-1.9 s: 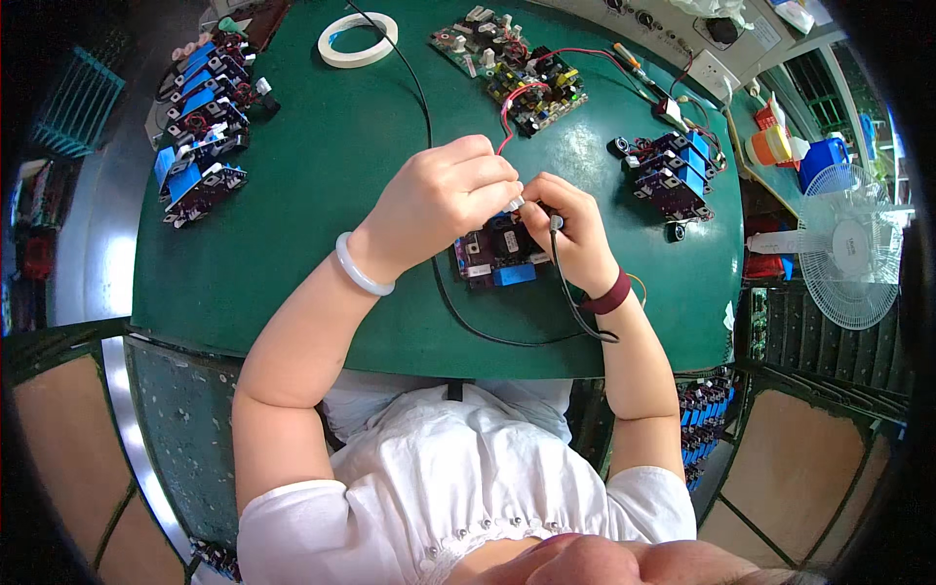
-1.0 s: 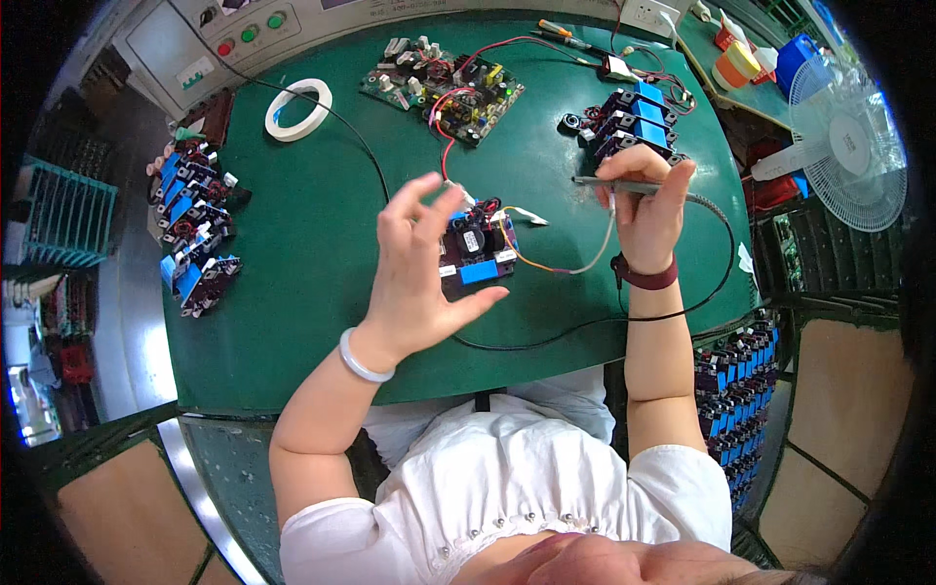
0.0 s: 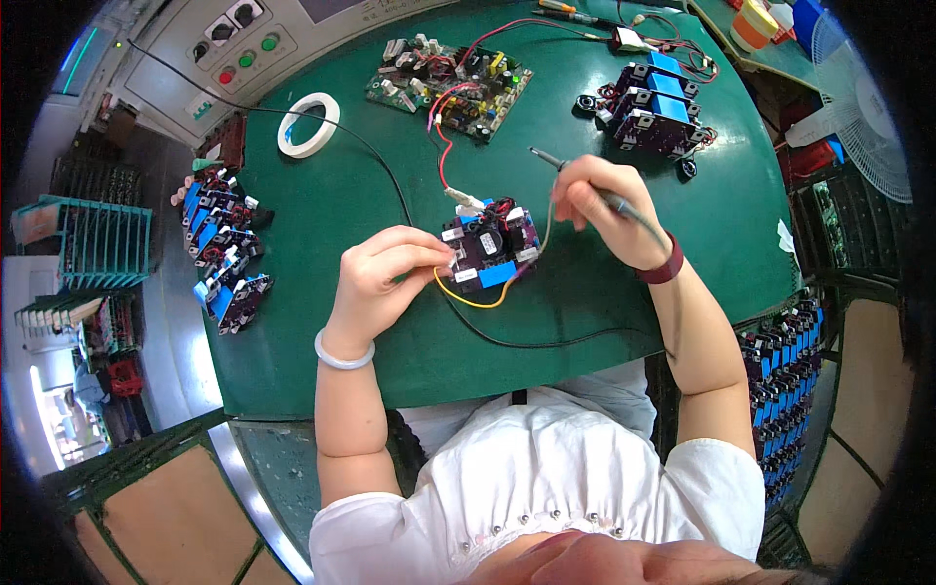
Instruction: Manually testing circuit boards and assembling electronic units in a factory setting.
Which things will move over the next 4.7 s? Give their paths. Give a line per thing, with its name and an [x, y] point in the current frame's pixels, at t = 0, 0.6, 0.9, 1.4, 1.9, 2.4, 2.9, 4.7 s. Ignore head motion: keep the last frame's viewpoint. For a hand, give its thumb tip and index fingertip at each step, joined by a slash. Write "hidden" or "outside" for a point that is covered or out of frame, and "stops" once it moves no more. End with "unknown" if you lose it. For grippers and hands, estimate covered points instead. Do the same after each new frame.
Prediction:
gray test probe with black cable: [600, 195] [570, 213] [555, 216] [576, 190] [590, 222] [573, 217] [590, 217] [594, 213]
yellow lead with white clip: [465, 300] [457, 304] [464, 300] [470, 280] [468, 303] [464, 296] [476, 292] [485, 295]
right hand: [565, 192]/[557, 194] [540, 246]/[538, 216] [535, 255]/[530, 221] [549, 205]/[548, 183] [552, 229]/[561, 227] [537, 219]/[550, 216] [552, 215]/[563, 218] [561, 225]/[570, 225]

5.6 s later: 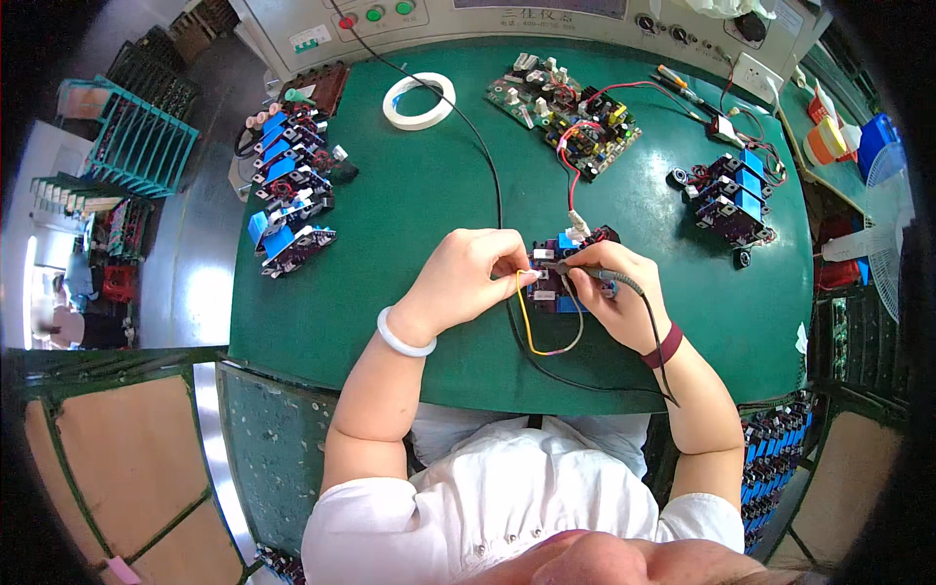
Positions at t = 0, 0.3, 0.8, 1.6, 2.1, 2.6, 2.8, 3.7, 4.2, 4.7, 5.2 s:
gray test probe with black cable: [597, 273] [587, 269] [604, 274] [598, 277] [669, 270] [601, 271] [598, 267] [613, 266] [606, 247] [609, 306] [581, 309]
yellow lead with white clip: [525, 319] [537, 318] [528, 323] [530, 323] [542, 330] [559, 418] stops
red power wire with white connector: [570, 197] [570, 197] [570, 197] [570, 197] [570, 197] [569, 194] [564, 197] [509, 181] [525, 205] stops
left hand: [535, 279]/[517, 271] [541, 282]/[522, 272] [541, 281]/[521, 271] [542, 284]/[524, 273] [542, 304]/[531, 291] [565, 235]/[565, 207] [569, 229]/[571, 218] [479, 203]/[490, 186] [573, 269]/[583, 233] [541, 283]/[564, 278] [529, 306]/[528, 294]
right hand: [575, 275]/[574, 263] [580, 274]/[578, 265] [586, 274]/[588, 273] [582, 279]/[586, 279] [650, 263]/[638, 276] [586, 263]/[584, 222] [586, 266]/[573, 225] [600, 271]/[598, 228] [606, 252]/[608, 218] [570, 304]/[589, 284] [577, 322]/[581, 286]

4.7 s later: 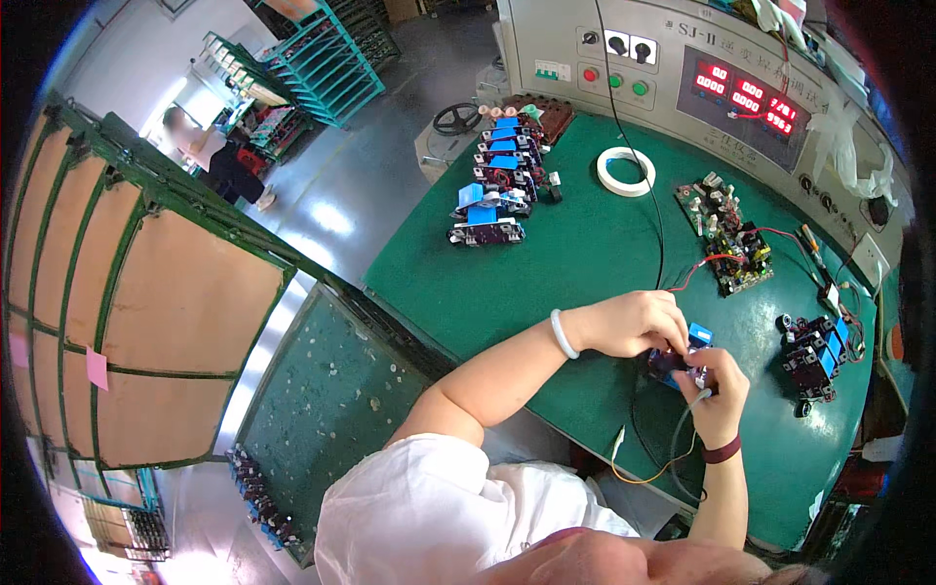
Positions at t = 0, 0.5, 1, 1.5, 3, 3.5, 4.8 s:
purple circuit board with blue capacitors: [682, 361] [676, 354] [696, 356] [792, 382] [805, 375] stops
purple circuit board with blue capacitors: [491, 199] [491, 199] [491, 199] [491, 199] [491, 199] [491, 199] [607, 323]
purple circuit board with blue capacitors: [487, 228] [487, 228] [487, 228] [487, 228] [484, 219] [455, 240] [449, 203]
gray test probe with black cable: [702, 393] [679, 388] [696, 396] [807, 392] [764, 399] [765, 388] [777, 402]
left hand: [662, 353]/[682, 355] [646, 366]/[649, 356] [653, 356]/[666, 348] [654, 354]/[669, 342] [511, 227]/[444, 212] [484, 224]/[444, 217] [570, 355]/[592, 251]
right hand: [675, 379]/[696, 369] [670, 399]/[689, 369] [696, 390]/[716, 368] [798, 395]/[814, 383] [770, 368]/[774, 380] [771, 361]/[777, 376] [774, 369]/[776, 381]

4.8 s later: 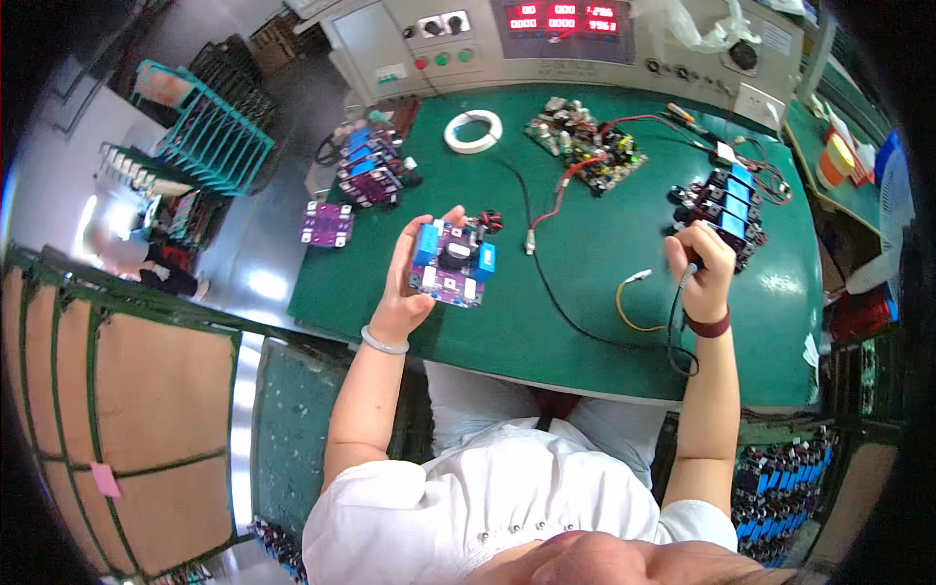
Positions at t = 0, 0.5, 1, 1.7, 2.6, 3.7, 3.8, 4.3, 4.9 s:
purple circuit board with blue capacitors: [452, 260] [585, 243] [579, 277] [579, 277] [579, 277] [579, 277] [579, 277] [589, 276] [574, 270]
gray test probe with black cable: [690, 269] [723, 270] [656, 279] [596, 263] [624, 267] [612, 266] [603, 267] [686, 229] [753, 240]
red power wire with white connector: [543, 219] [543, 219] [543, 219] [553, 214] [556, 201] [556, 201] [558, 203] [549, 205] [549, 205]
left hand: [438, 301]/[436, 211] [604, 284]/[552, 219] [521, 283]/[521, 256] [542, 255]/[542, 238] [554, 245]/[564, 234] [554, 243]/[560, 236] [552, 247]/[560, 238] [581, 319]/[604, 284] [578, 302]/[594, 272]
right hand: [670, 239]/[679, 250] [695, 233]/[695, 248] [627, 266]/[636, 262] [578, 261]/[573, 232] [584, 267]/[604, 238] [585, 263]/[592, 233] [582, 264]/[586, 232] [656, 202]/[653, 200] [741, 200]/[722, 213]

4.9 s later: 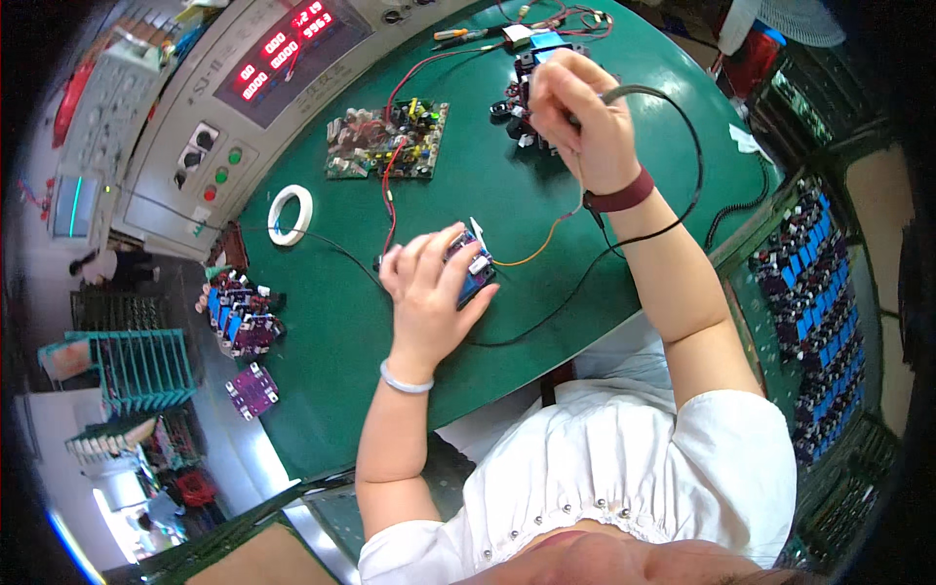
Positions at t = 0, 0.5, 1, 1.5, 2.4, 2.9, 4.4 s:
gray test probe with black cable: [603, 99] [569, 104] [611, 95] [594, 91] [528, 140] [507, 217] [514, 216]
yellow lead with white clip: [512, 263] [512, 263] [512, 263] [487, 280] [455, 309] [433, 320] [447, 313]
left hand: [489, 289]/[478, 254] [489, 280]/[468, 236] [519, 288]/[517, 236] [440, 320]/[443, 314] [412, 307]/[421, 299] [418, 306]/[411, 302] [424, 301]/[418, 295]
right hand: [554, 70]/[546, 100] [492, 101]/[494, 132] [556, 63]/[538, 103] [582, 52]/[562, 80] [486, 143]/[478, 178] [469, 238]/[484, 232] [484, 230]/[494, 224]

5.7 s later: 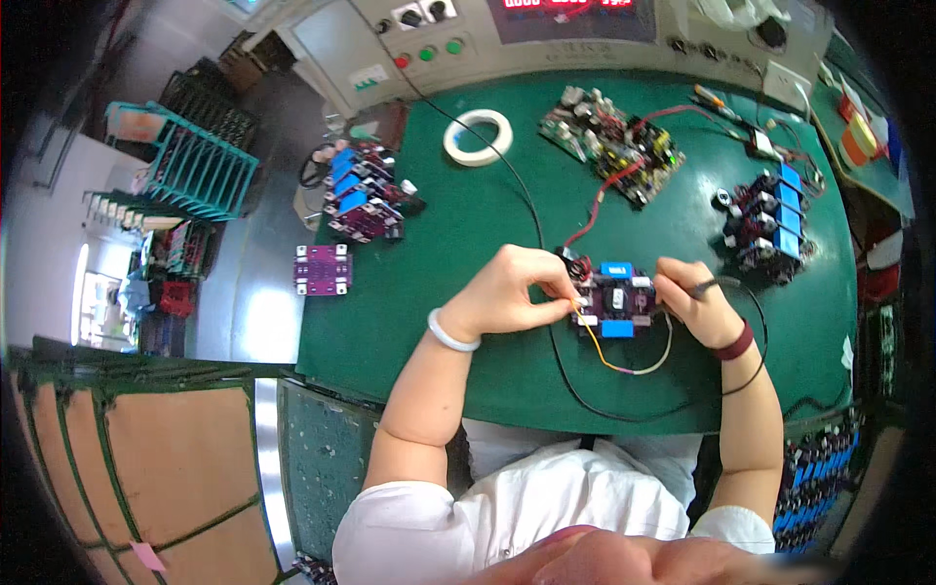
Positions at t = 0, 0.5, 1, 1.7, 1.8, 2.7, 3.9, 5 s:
gray test probe with black cable: [696, 290] [695, 282] [634, 293] [631, 294] [637, 289] [639, 285] [602, 297] [584, 294]
yellow lead with white clip: [597, 345] [587, 339] [585, 340] [581, 341] [580, 341] [577, 346] [551, 419] [551, 419]
red power wire with white connector: [584, 230] [584, 230] [584, 230] [584, 230] [584, 230] [584, 230] [588, 226] [549, 198]
right hand: [653, 283]/[668, 297] [655, 277]/[669, 282] [610, 297]/[619, 294] [608, 297]/[616, 294] [612, 292]/[620, 293] [610, 292]/[622, 299] [598, 296]/[588, 262] [578, 299]/[564, 252]

